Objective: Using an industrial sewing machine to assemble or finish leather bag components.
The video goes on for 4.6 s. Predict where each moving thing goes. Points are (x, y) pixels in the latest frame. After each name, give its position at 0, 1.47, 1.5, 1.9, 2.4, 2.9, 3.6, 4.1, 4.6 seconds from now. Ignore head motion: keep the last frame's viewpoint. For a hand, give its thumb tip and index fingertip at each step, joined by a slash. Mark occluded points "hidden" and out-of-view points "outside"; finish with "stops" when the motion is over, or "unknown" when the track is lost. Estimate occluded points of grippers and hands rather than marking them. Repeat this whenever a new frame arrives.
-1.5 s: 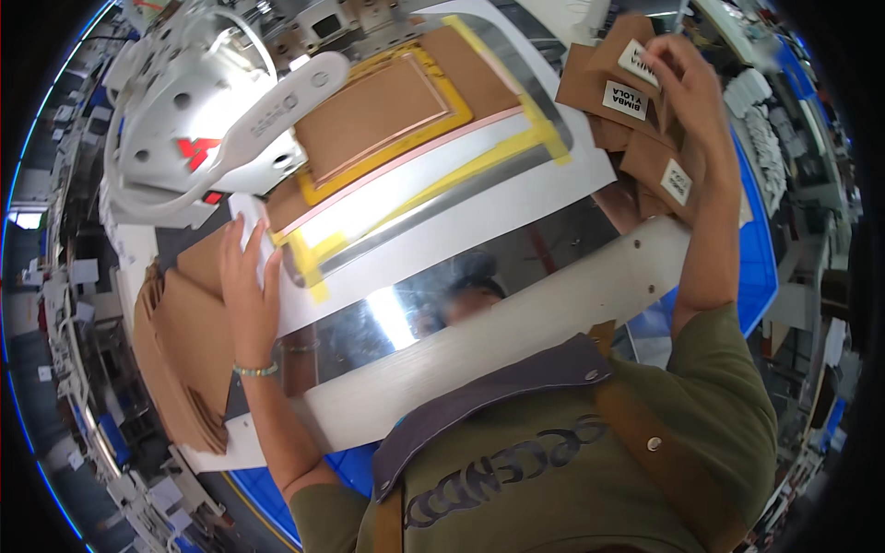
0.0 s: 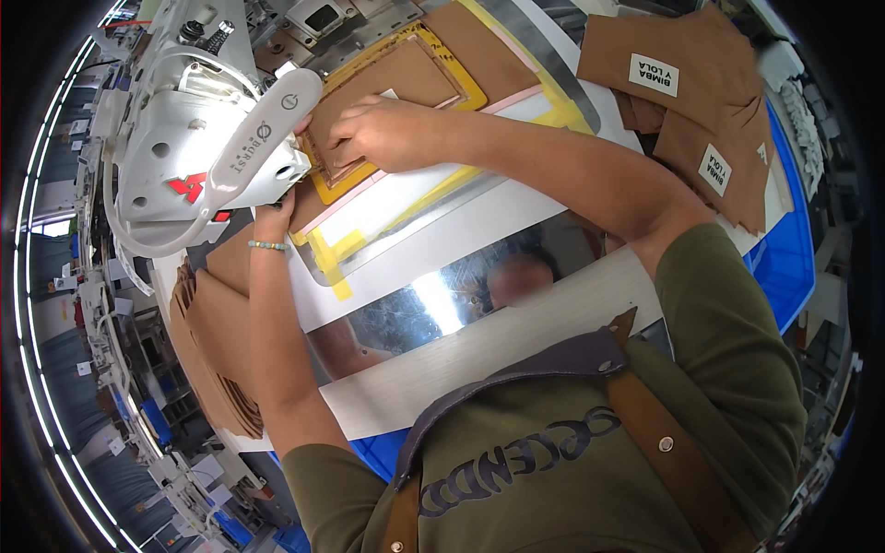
small brown pocket piece with white label: (387, 100) (396, 92) (397, 92) (397, 128) (414, 159) (422, 160) (416, 162) (395, 175) (362, 194)
large brown fabric panel: (415, 90) (415, 90) (415, 90) (415, 90) (415, 90) (424, 169) (407, 172) (390, 183) (357, 205)
left hand: (282, 171)/(277, 150) (317, 147)/(318, 123) (319, 147)/(320, 122) (302, 164)/(299, 148) (308, 222)/(313, 210) (378, 210)/(376, 173) (381, 208)/(373, 171) (391, 204)/(389, 169) (387, 204)/(379, 169)
right hand: (364, 157)/(341, 169) (364, 154)/(348, 167) (366, 156)/(350, 169) (365, 138)/(342, 141) (373, 166)/(356, 165) (496, 121)/(470, 104) (496, 121)/(465, 108) (471, 128)/(441, 116) (433, 148)/(406, 138)

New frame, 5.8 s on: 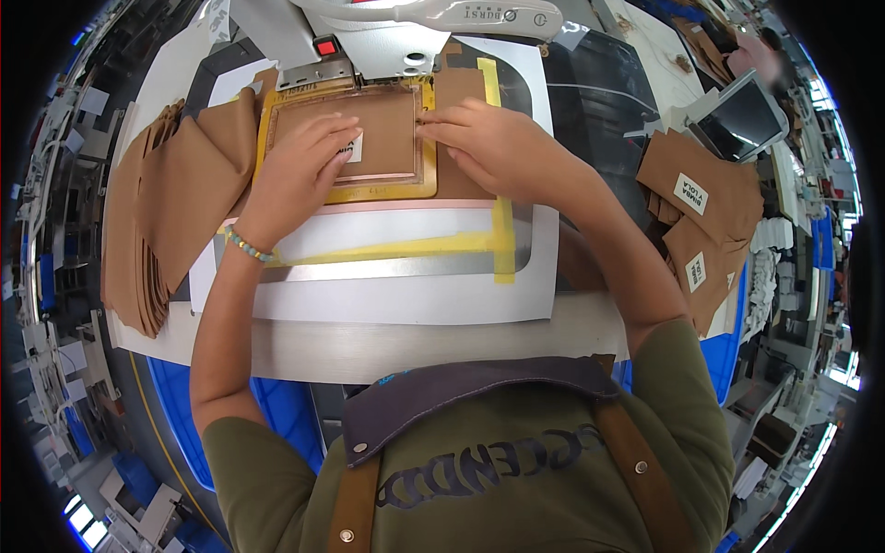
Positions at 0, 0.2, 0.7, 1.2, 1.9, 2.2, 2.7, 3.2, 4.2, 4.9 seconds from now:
small brown pocket piece with white label: (346, 138) (344, 143) (312, 128) (301, 140) (343, 116) (352, 100) (361, 81) (381, 84) (381, 84) (491, 76)
large brown fabric panel: (366, 142) (364, 148) (324, 128) (315, 140) (365, 118) (374, 100) (377, 81) (393, 92) (393, 92) (490, 82)
left hand: (339, 158)/(355, 131) (354, 197)/(376, 165) (368, 201)/(392, 165) (385, 212)/(407, 178) (381, 180)/(401, 147) (387, 155)/(402, 127) (367, 116)/(379, 97) (200, 138)/(201, 117) (376, 80)/(373, 74) (342, 86)/(343, 70)
right hand: (457, 153)/(428, 134) (438, 155)/(405, 137) (436, 156)/(399, 130) (446, 167)/(409, 139) (508, 133)/(494, 88) (508, 132)/(498, 88) (503, 135)/(492, 95) (504, 210)/(478, 172) (535, 208)/(522, 187) (532, 206)/(523, 194)

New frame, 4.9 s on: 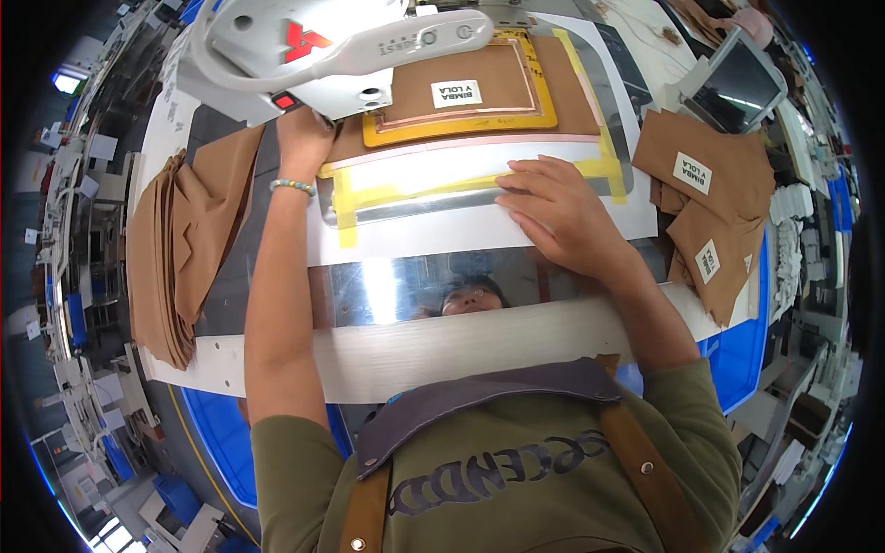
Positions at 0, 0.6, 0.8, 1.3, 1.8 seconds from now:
small brown pocket piece with white label: (455, 90) (186, 233) (170, 302) (286, 432) hidden
large brown fabric panel: (455, 97) (168, 244) (160, 328) (275, 423) hidden
left hand: (328, 117)/(326, 101) (213, 116)/(210, 113) (125, 340)/(119, 326) (281, 467)/(274, 463) (202, 328)/(197, 307)
right hand: (519, 216)/(508, 205) (542, 211)/(523, 200) (546, 209)/(529, 199) (546, 210)/(528, 201) (537, 208)/(520, 183)

